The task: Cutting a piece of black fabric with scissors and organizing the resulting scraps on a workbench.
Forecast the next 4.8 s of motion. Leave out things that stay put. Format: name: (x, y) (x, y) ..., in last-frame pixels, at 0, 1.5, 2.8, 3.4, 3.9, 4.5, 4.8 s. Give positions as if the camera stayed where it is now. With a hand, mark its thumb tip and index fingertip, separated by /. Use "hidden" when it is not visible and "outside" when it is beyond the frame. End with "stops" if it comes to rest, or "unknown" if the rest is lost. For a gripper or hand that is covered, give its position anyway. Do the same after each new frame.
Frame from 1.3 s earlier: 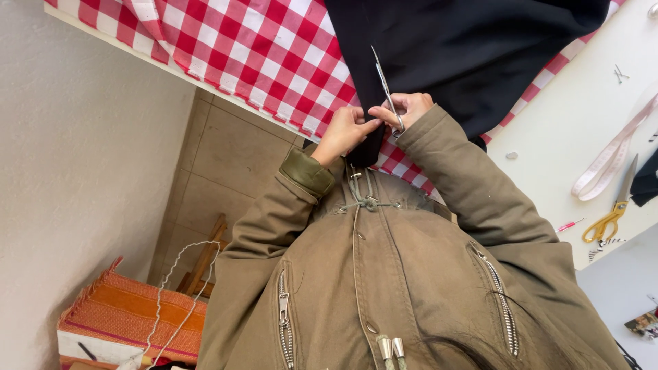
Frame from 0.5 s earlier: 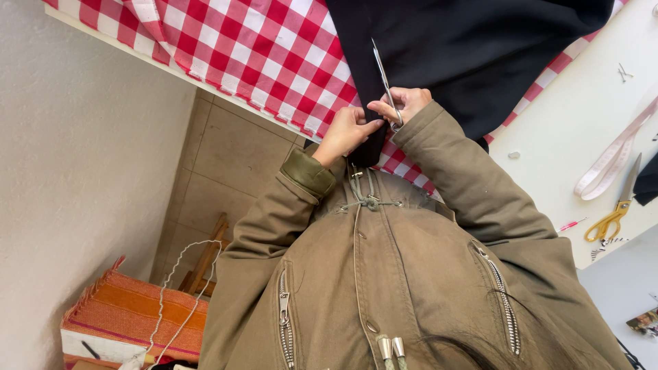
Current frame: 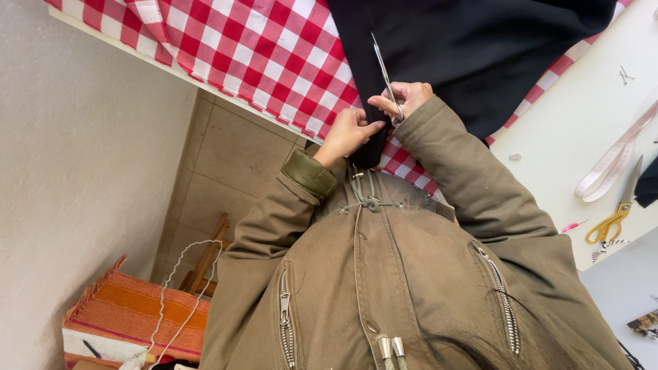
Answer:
silver scissors: (388, 84) (479, 166) hidden (434, 101) (421, 126) (399, 109) (396, 109)
large black fabric: (468, 51) (464, 78) hidden (474, 51) stops
black fabric strip: (367, 144) (380, 139) (384, 127) (384, 127) (384, 128) (379, 126) (378, 127)
left hand: (384, 124)/(379, 130) (372, 128)/(372, 110) (361, 59)/(359, 44) (350, 76)/(349, 71) (374, 101)/(369, 113) stops
right hand: (369, 100)/(381, 105) (472, 179)/(477, 169) unknown

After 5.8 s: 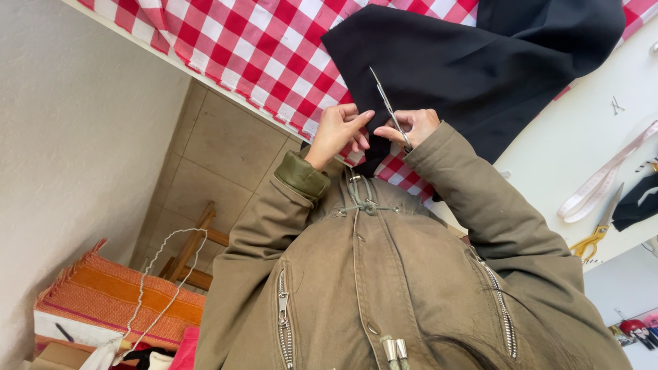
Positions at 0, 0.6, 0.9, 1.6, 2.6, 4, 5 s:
silver scissors: (391, 111) (388, 106) (383, 98) (383, 91) (377, 74) (476, 64) (518, 190)
black fabric strip: (375, 139) (376, 141) (377, 141) (377, 139) (376, 137) (384, 162) (518, 278)
left hand: (371, 113)/(356, 126) (371, 114)/(356, 126) (368, 113)/(363, 124) (368, 116)/(364, 126) (371, 115)/(369, 122) (381, 182)/(363, 176) (484, 249)/(469, 241)
right hand: (377, 132)/(383, 134) (374, 126)/(383, 129) (369, 119)/(379, 123) (366, 110)/(376, 115) (361, 96)/(372, 98) (439, 100)/(456, 92) (500, 192)/(497, 176)

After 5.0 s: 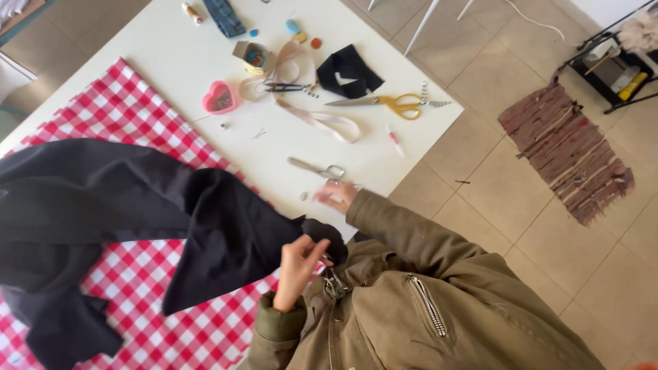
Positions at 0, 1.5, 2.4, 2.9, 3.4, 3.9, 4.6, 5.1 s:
black fabric strip: (325, 238) (530, 130) outside outside outside outside outside outside
black fabric strip: (347, 72) (366, 58) outside outside outside outside outside outside
left hand: (327, 245)/(317, 258) (356, 51)/(366, 39) outside outside outside outside outside outside
right hand: (323, 198)/(316, 196) (531, 138)/(536, 125) outside outside outside outside outside outside

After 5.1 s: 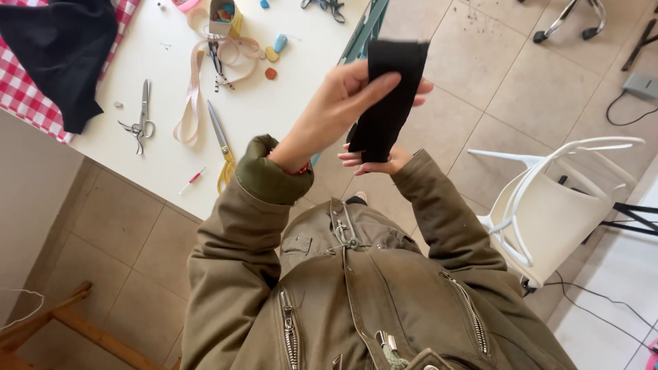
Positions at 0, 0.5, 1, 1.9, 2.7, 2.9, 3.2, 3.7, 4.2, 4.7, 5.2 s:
black fabric strip: (389, 101) (337, 77) (279, 95) (322, 126) outside outside outside outside stops
black fabric strip: (385, 101) (337, 77) (279, 95) (312, 112) outside outside outside outside stops
small blue denim scrap: (327, 5) (327, 5) (327, 5) (327, 5) outside outside outside outside outside outside outside
left hand: (390, 78)/(414, 73) outside outside (305, 105)/(317, 98) outside outside outside outside outside outside outside
right hand: (362, 167)/(345, 144) (357, 161)/(346, 154) (373, 171)/(363, 167) (319, 107)/(312, 97) (336, 20)/outside (336, 17)/outside (339, 10)/(327, 2) outside outside outside outside

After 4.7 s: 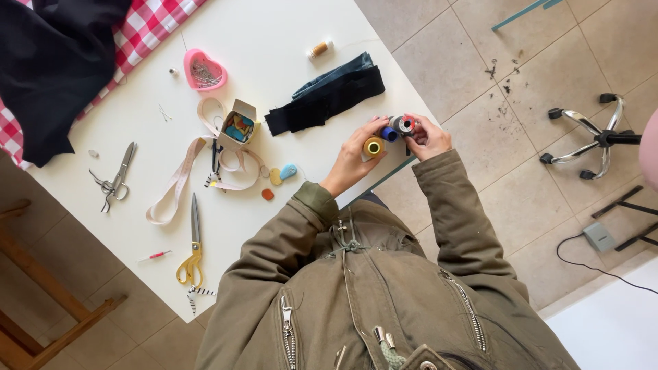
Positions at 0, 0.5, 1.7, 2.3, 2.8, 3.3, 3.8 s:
small blue denim scrap: (408, 144) (438, 145) (484, 274) outside outside outside outside
small golden thread spool: (320, 49) (320, 49) (358, 190) outside hidden hidden hidden
left hand: (384, 153)/(385, 120) (343, 137)/(358, 106) (354, 189)/(357, 171) outside outside outside outside
right hand: (407, 138)/(409, 114) (442, 153)/(450, 131) (473, 277)/(486, 268) outside outside outside outside

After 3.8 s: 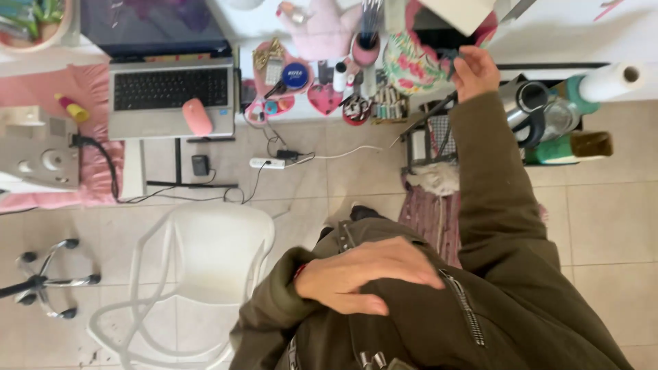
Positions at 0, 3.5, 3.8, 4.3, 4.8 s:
left hand: (380, 319)/(422, 290) outside outside outside outside
right hand: (454, 63)/(461, 53) outside outside outside outside

